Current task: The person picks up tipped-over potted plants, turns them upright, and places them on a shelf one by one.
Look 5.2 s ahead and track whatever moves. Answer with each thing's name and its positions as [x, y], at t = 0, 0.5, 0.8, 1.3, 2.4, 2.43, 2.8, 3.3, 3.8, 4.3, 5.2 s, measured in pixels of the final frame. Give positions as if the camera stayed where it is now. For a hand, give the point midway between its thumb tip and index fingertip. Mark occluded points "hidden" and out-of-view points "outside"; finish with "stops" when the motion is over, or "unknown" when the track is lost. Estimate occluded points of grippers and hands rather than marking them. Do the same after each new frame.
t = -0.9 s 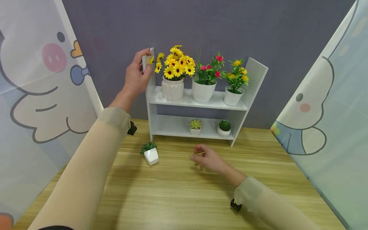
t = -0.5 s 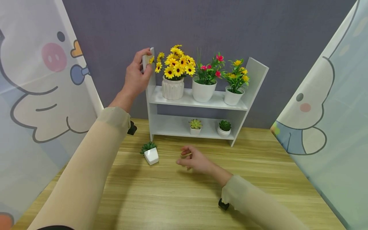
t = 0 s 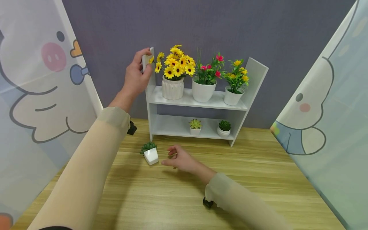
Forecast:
dark green succulent in white angular pot: [150, 154] [150, 154] [150, 153] [151, 153] [154, 155] [154, 155] [156, 155] [158, 155] [160, 155] [160, 155] [161, 149]
right hand: [163, 158] [152, 158] [149, 158] [150, 158] [157, 163] [157, 163] [159, 164] [161, 164] [163, 165] [161, 163] [162, 154]

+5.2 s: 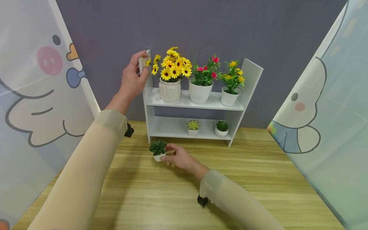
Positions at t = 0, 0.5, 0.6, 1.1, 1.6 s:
dark green succulent in white angular pot: [159, 151] [164, 136] [165, 133] [167, 128] [168, 126]
right hand: [160, 155] [166, 138] [167, 136] [169, 132] [169, 129]

